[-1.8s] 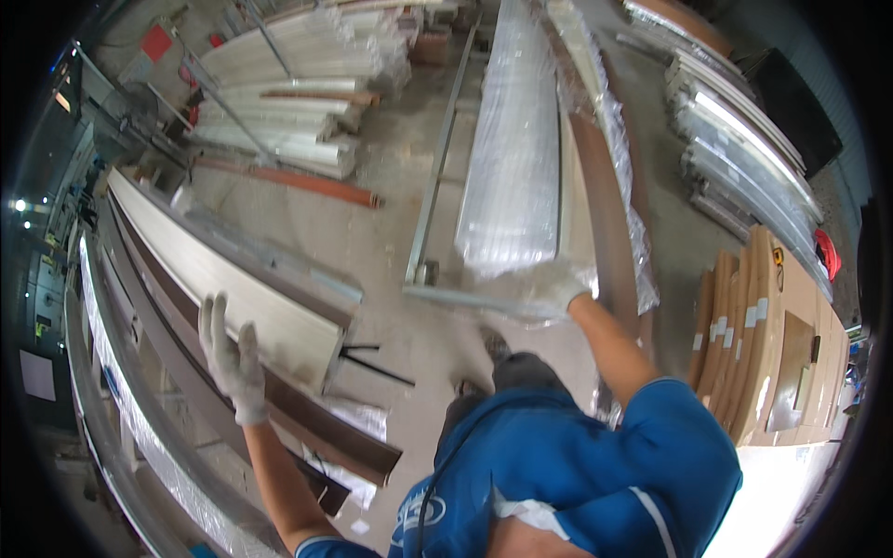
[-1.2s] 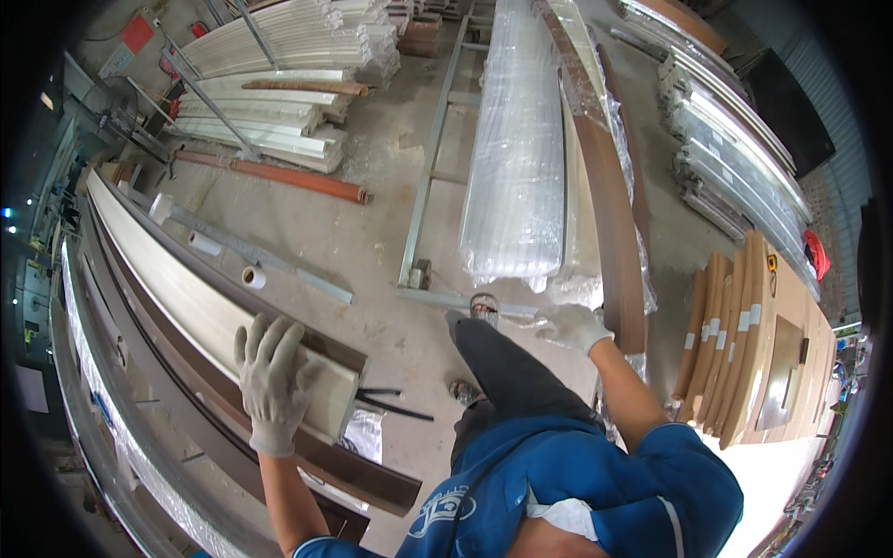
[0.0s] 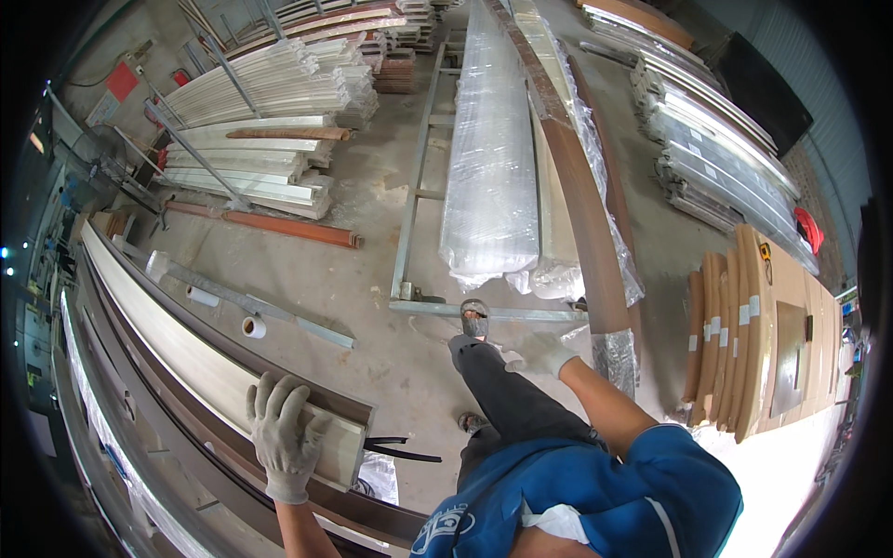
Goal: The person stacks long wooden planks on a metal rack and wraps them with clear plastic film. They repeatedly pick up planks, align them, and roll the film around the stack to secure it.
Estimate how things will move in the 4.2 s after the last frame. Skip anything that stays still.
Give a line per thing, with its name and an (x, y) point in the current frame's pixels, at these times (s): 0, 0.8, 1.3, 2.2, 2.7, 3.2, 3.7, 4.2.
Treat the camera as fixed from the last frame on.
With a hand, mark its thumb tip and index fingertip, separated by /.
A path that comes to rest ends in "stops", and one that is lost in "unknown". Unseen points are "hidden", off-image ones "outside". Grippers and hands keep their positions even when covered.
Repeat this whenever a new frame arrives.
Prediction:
metal cart loaded with wrapped planks: (516, 160) (516, 160) (531, 162) (522, 140) (521, 126) (536, 139) (532, 147) (497, 154)
left hand: (332, 418)/(302, 393) (329, 413)/(307, 395) (325, 415)/(303, 398) (325, 410)/(316, 403) (331, 412)/(321, 406) (326, 406)/(310, 394) (437, 283)/(424, 279) (452, 313)/(440, 313)
right hand: (509, 371)/(507, 352) (540, 288)/(545, 252) (570, 308)/(577, 268) (548, 265)/(548, 229) (538, 251)/(539, 218) (553, 263)/(570, 233) (573, 276)/(591, 256) (490, 226)/(512, 213)

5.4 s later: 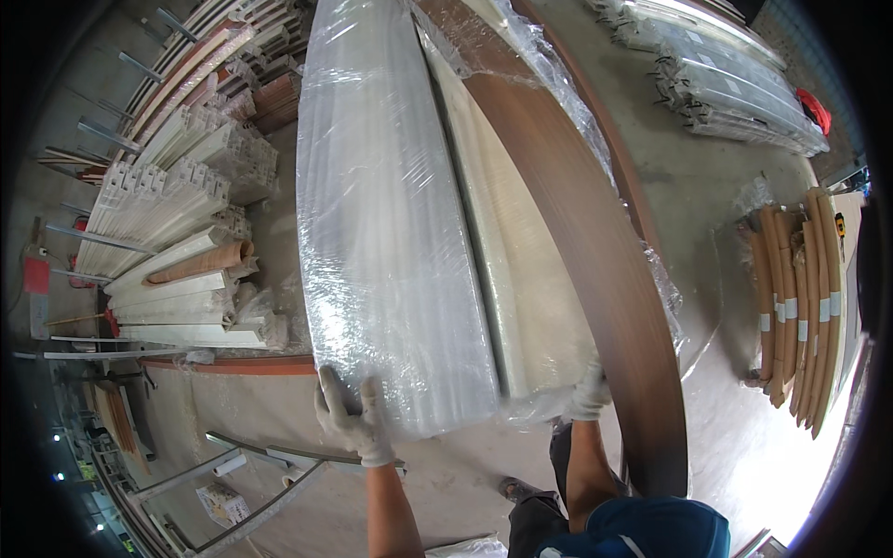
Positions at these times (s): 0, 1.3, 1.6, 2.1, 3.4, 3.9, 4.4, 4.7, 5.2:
metal cart loaded with wrapped planks: (446, 174) (446, 165) (455, 158) (451, 118) (448, 16) (436, 14) (433, 23) (433, 22) (431, 31)
left hand: (371, 377)/(323, 369) (351, 404)/(322, 387) (350, 394)/(321, 378) (353, 355)/(331, 348) (372, 137)/(348, 130) (375, 131)/(349, 129) (377, 138)/(350, 133) (379, 127)/(353, 126) (379, 129)/(352, 123)
right hand: (599, 349)/(607, 346) (610, 387)/(626, 376) (612, 391)/(622, 378) (628, 343)/(632, 331) (587, 123)/(603, 122) (596, 121)/(607, 128) (631, 150)/(622, 155) (635, 143)/(633, 145) (626, 131)/(636, 129)

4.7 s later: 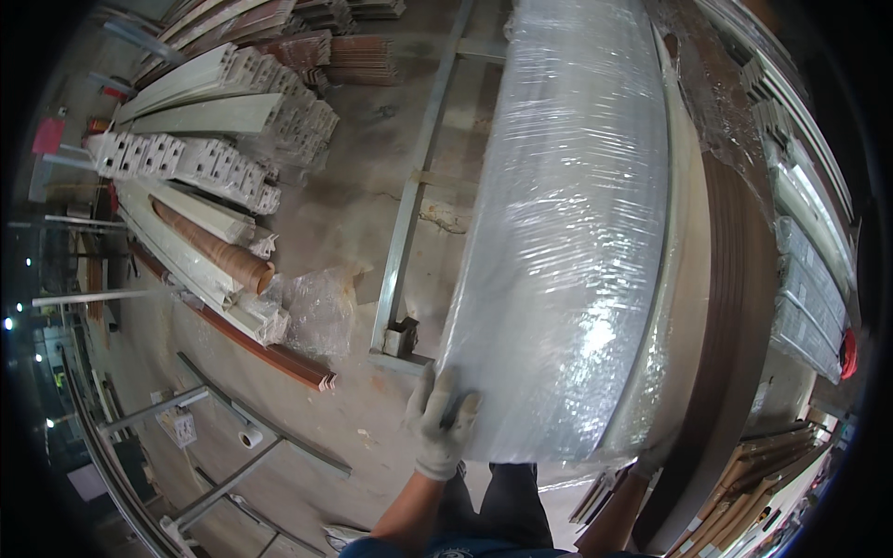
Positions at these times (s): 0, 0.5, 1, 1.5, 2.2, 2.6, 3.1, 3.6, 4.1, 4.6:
metal cart loaded with wrapped planks: (628, 181) (596, 226) (562, 210) (647, 147) (687, 131) (679, 132) (679, 121) (688, 96) (681, 62) (655, 48)
left hand: (478, 396)/(448, 369) (476, 402)/(449, 371) (496, 384)/(464, 352) (542, 281)/(506, 244) (578, 150)/(549, 121) (577, 105)/(556, 84) (584, 82)/(565, 62) (588, 71)/(571, 50) (551, 130)/(518, 105) (445, 542)/(448, 539)
right hand: (678, 428)/(678, 414) (680, 421)/(692, 408) (675, 428)/(708, 414) (721, 333)/(727, 324) (734, 236)/(735, 228) (743, 206)/(743, 196) (745, 183)/(746, 178) (740, 169)/(743, 169) (731, 174)/(730, 179) (602, 283)/(603, 285)

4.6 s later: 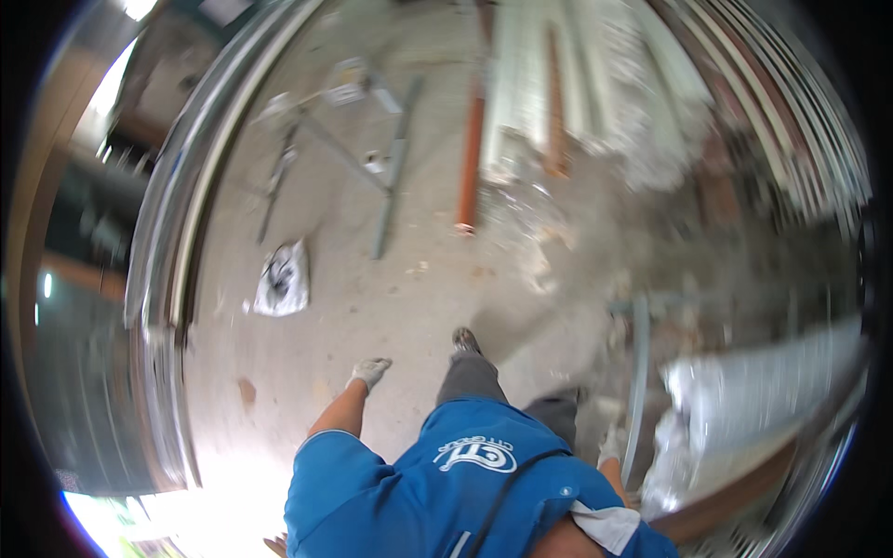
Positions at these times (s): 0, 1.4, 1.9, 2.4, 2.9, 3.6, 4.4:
roll of clear plastic film: (374, 163) (374, 163) (374, 163) (372, 166) (372, 153) (348, 50) (302, 38)
left hand: (393, 363)/(388, 363) (286, 128)/(283, 122) (283, 95)/(273, 98) (288, 106)/(277, 103) (276, 117)/(264, 113) (322, 49)/(320, 55) (269, 57)/(277, 57)
right hand: (617, 419)/(613, 422) (358, 131)/(368, 134) (374, 144)/(381, 147) (376, 162)/(382, 163) (379, 148)/(377, 155) (351, 51)/(342, 58) (324, 33)/(323, 34)

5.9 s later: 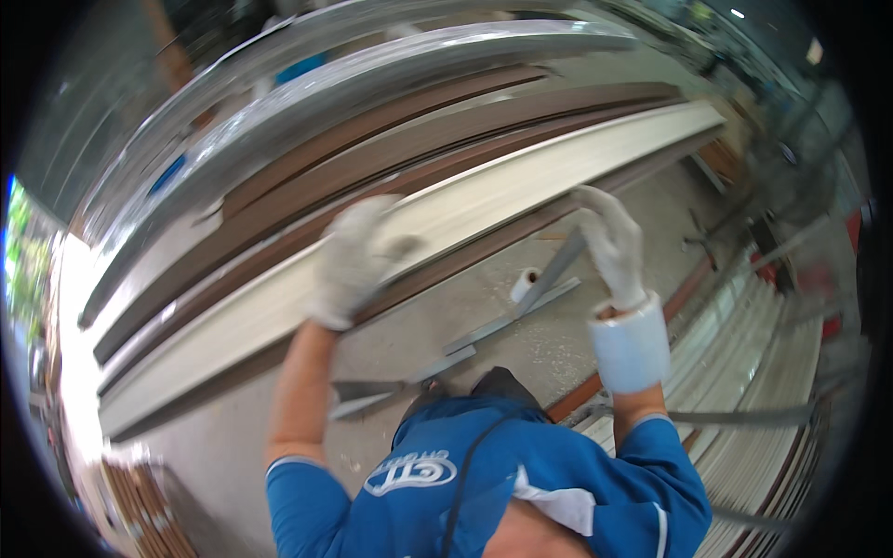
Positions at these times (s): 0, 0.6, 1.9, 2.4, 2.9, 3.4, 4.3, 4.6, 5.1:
roll of clear plastic film: (629, 345) (631, 158) (627, 75) (675, 146) (665, 174) (652, 207) (656, 211) (664, 204) (669, 219)
long reddish-brown plank: (440, 170) (440, 170) (351, 142) (391, 247) (386, 259) (514, 209) (545, 203) (544, 211) (542, 213)
left hand: (426, 254)/(398, 209) (357, 203)/(339, 190) (308, 193)/(308, 147) (395, 292)/(385, 230) (420, 296)/(397, 256) (408, 300)/(387, 237) (401, 301)/(386, 238) (407, 302)/(394, 244) (408, 305)/(396, 235)
right hand: (581, 212)/(582, 190) (507, 114)/(499, 84) (557, 100)/(512, 57) (621, 175)/(588, 130) (611, 197)/(582, 159) (580, 203)/(557, 166) (587, 203)/(561, 171) (594, 204)/(565, 178) (578, 204)/(556, 169)

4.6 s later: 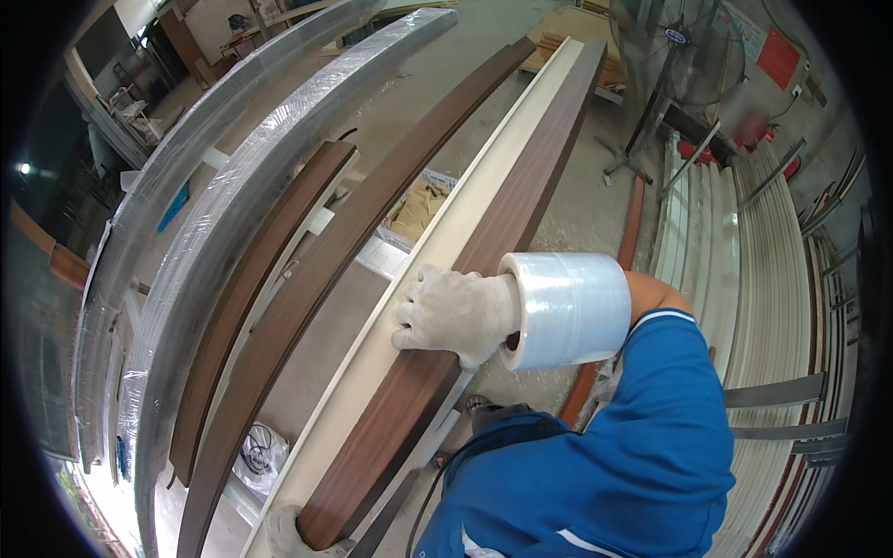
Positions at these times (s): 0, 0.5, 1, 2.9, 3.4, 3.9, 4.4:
roll of clear plastic film: (564, 310) (578, 327) (576, 319) (353, 235) (339, 268) (356, 239) (379, 215)
long reddish-brown plank: (419, 377) (419, 377) (421, 369) (440, 383) stops
long dark brown plank: (304, 279) (304, 279) (304, 279) (264, 364) (288, 325) (295, 311) (304, 302)
left hand: (347, 541)/(304, 509) (350, 537)/(300, 501) (357, 529)/(305, 495) (255, 438)/(220, 406) (255, 440)/(222, 397) (265, 410)/(236, 368) (286, 386)/(252, 339)
right hand: (470, 350)/(419, 339) (451, 356)/(399, 344) (457, 349)/(405, 339) (333, 290)/(277, 287) (319, 319)/(273, 307) (341, 278)/(308, 270) (364, 254)/(312, 237)

